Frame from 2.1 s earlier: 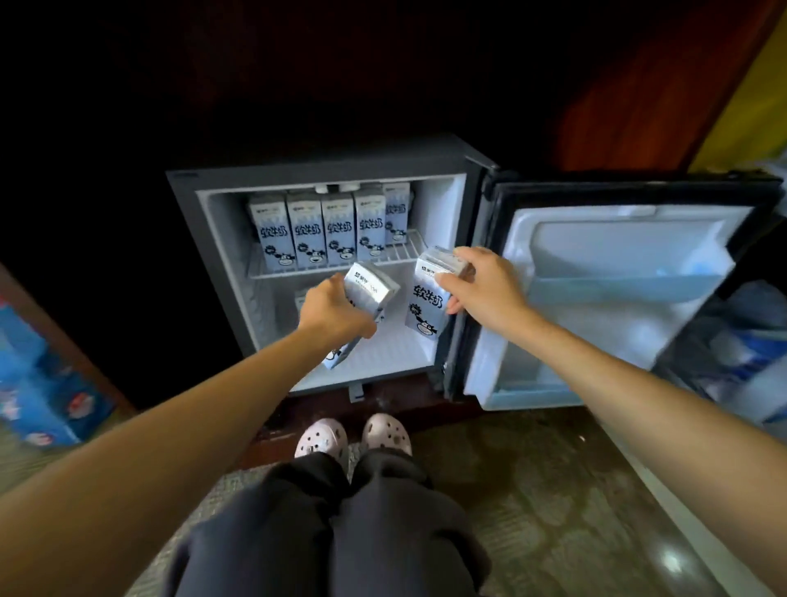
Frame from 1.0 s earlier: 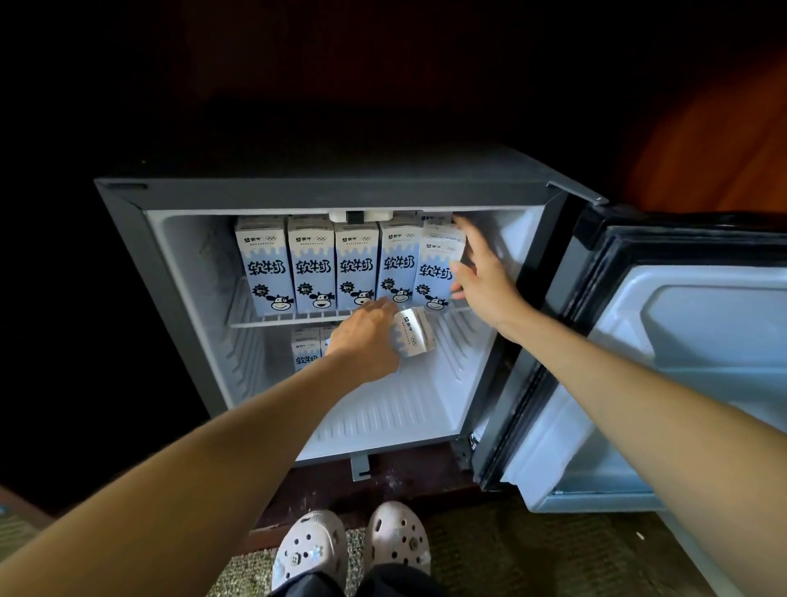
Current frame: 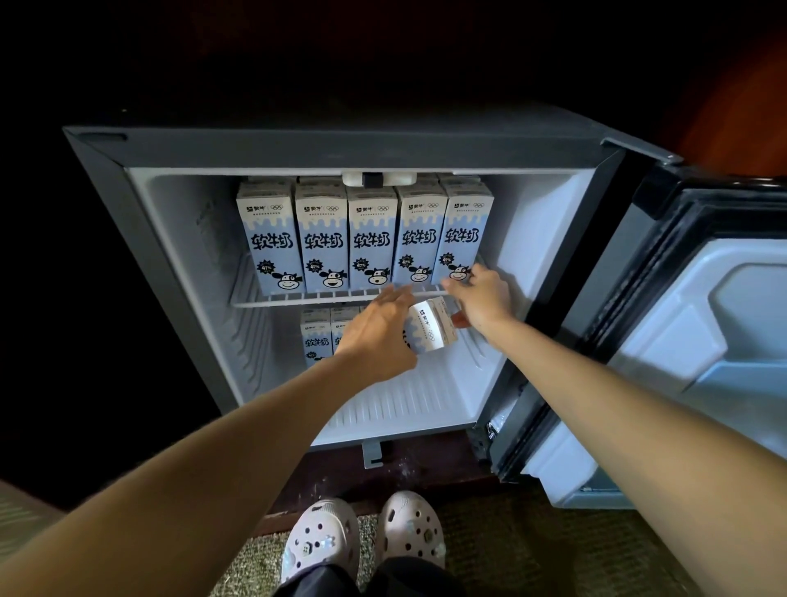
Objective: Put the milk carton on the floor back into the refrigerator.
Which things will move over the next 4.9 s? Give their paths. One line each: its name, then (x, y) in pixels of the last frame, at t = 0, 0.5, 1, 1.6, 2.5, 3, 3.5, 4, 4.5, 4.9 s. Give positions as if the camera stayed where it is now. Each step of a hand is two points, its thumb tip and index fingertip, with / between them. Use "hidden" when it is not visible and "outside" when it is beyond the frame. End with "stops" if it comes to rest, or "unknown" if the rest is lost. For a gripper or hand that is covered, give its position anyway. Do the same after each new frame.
blue and white milk carton: (421, 329) (386, 351) (332, 382) (325, 356) (325, 347) (320, 347) (317, 357) stops
left hand: (407, 352)/(415, 286) (382, 374)/(379, 329) (349, 382)/(329, 391) (344, 353)/(319, 342) (339, 356)/(322, 339) (311, 369)/(310, 345) (446, 454)/(471, 442) outside unknown
right hand: (443, 276)/(452, 277) (474, 332)/(470, 297) (319, 438)/(334, 415) (328, 378)/(323, 368) (331, 379)/(330, 370) (358, 384)/(351, 365) (597, 473)/(560, 439) outside outside outside

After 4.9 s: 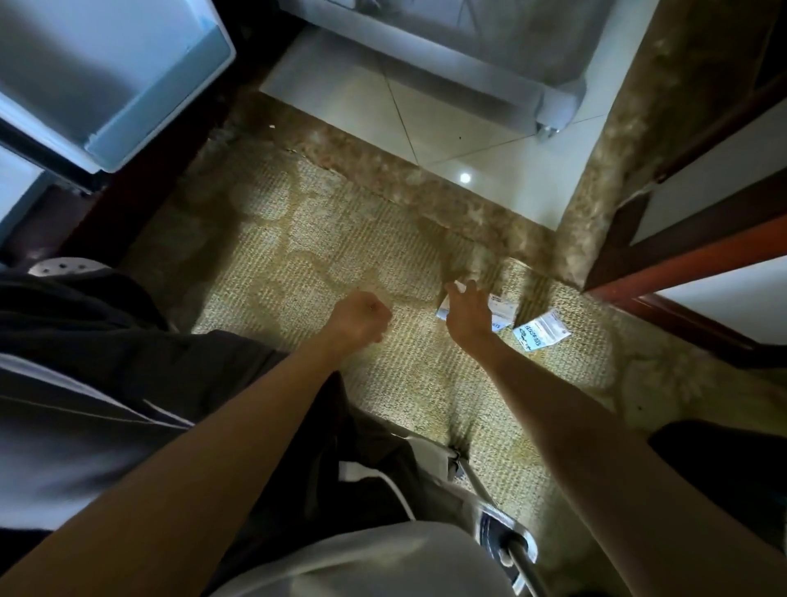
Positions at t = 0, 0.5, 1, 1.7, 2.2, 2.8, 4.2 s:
blue and white milk carton: (451, 303) (403, 312) (372, 308) (370, 318) (270, 249) outside outside
blue and white milk carton: (499, 314) (499, 314) (493, 313) (484, 312) (385, 272) (37, 173) outside
left hand: (387, 309)/(391, 321) (379, 315)/(367, 294) (377, 324)/(365, 302) (386, 319)/(369, 306) (250, 230)/(272, 225) outside outside
right hand: (460, 309)/(453, 279) (415, 291)/(420, 279) (389, 264)/(388, 279) (474, 314)/(494, 294) (370, 258)/(381, 252) outside outside

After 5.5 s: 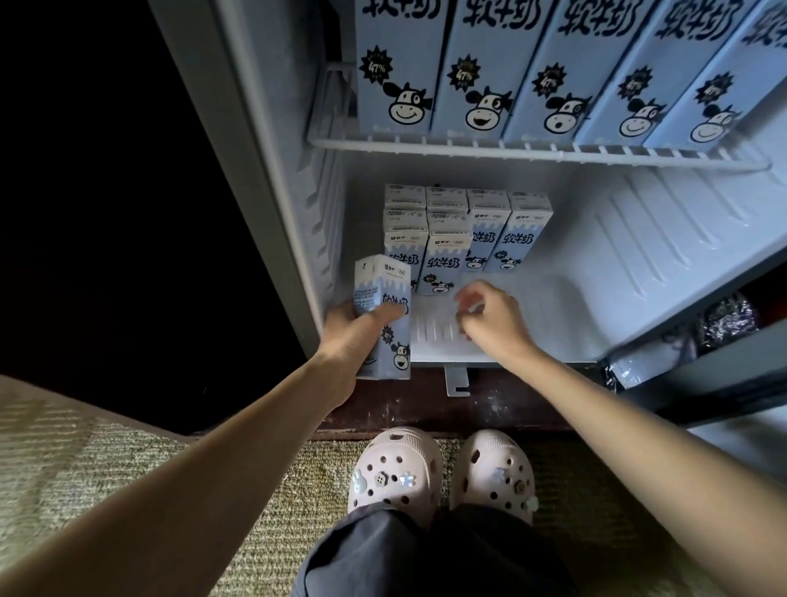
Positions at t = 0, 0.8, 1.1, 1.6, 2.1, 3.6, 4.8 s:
blue and white milk carton: (384, 318) (509, 287) (501, 268) (486, 255) stops
left hand: (403, 303)/(396, 300) (492, 283)/(501, 284) (441, 282)/(454, 285) (439, 274)/(447, 280) (441, 283)/(457, 290) unknown
right hand: (459, 315)/(452, 297) (478, 311)/(507, 295) (464, 292)/(500, 279) (472, 277)/(490, 265) (505, 303)/(507, 285) unknown

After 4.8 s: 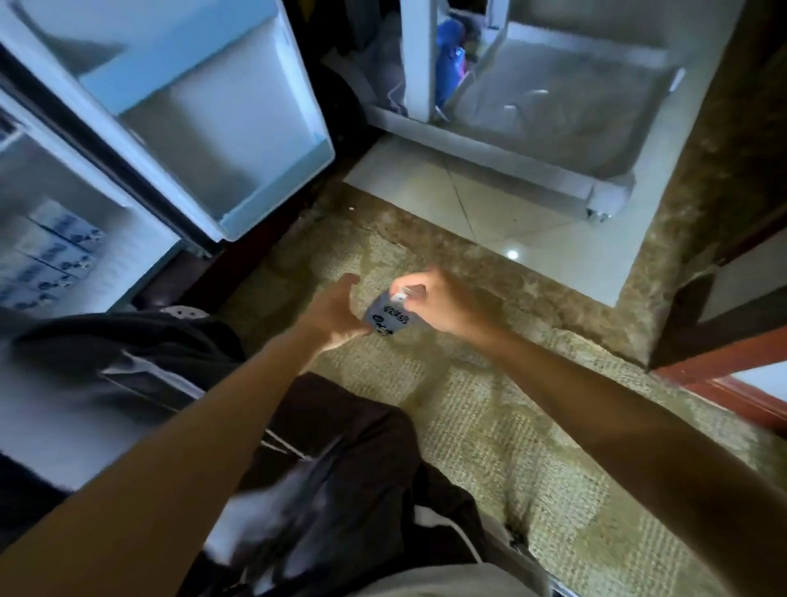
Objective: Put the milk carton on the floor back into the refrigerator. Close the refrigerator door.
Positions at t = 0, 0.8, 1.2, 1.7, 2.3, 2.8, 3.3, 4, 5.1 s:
blue and white milk carton: (390, 313) (29, 218) (27, 250) (62, 231) (72, 231) (76, 229) (62, 226) stops
mini refrigerator door: (172, 98) (172, 98) (172, 98) (172, 98) (172, 98) (172, 98) (172, 98) (172, 98) (224, 128)
left hand: (368, 329)/(359, 280) (77, 250)/(52, 232) (59, 261)/(41, 255) (58, 282)/(61, 282) (64, 261)/(67, 259) (62, 264)/(63, 259) (44, 263)/(46, 255) outside (28, 18)/outside
right hand: (404, 299)/(389, 295) (40, 222)/(63, 215) (36, 241)/(64, 230) (74, 238)/(80, 220) (79, 248)/(96, 227) (102, 240)/(101, 231) (86, 236)/(89, 222) outside outside

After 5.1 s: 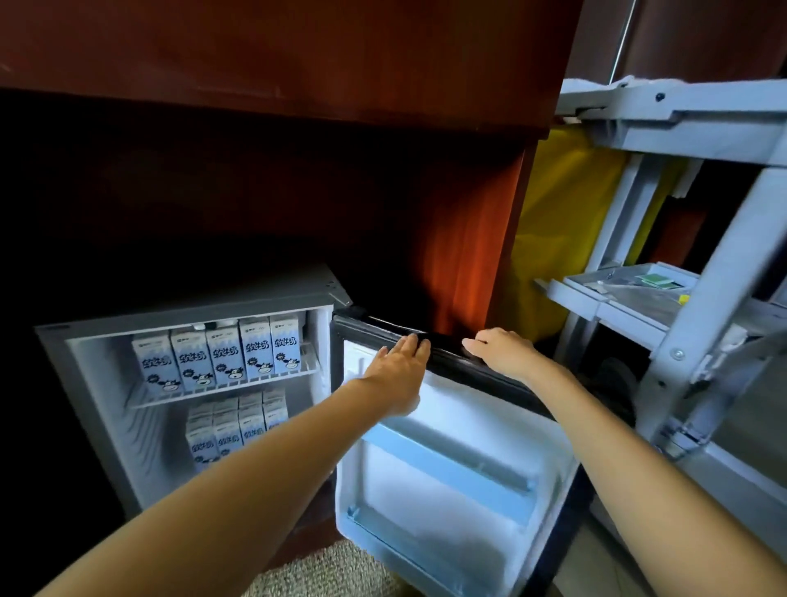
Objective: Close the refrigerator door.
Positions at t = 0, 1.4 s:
mini refrigerator door: (455, 462) (230, 427)
left hand: (406, 382)/(423, 330) (136, 390)/(130, 323)
right hand: (466, 340)/(480, 361) (228, 366)/(197, 308)

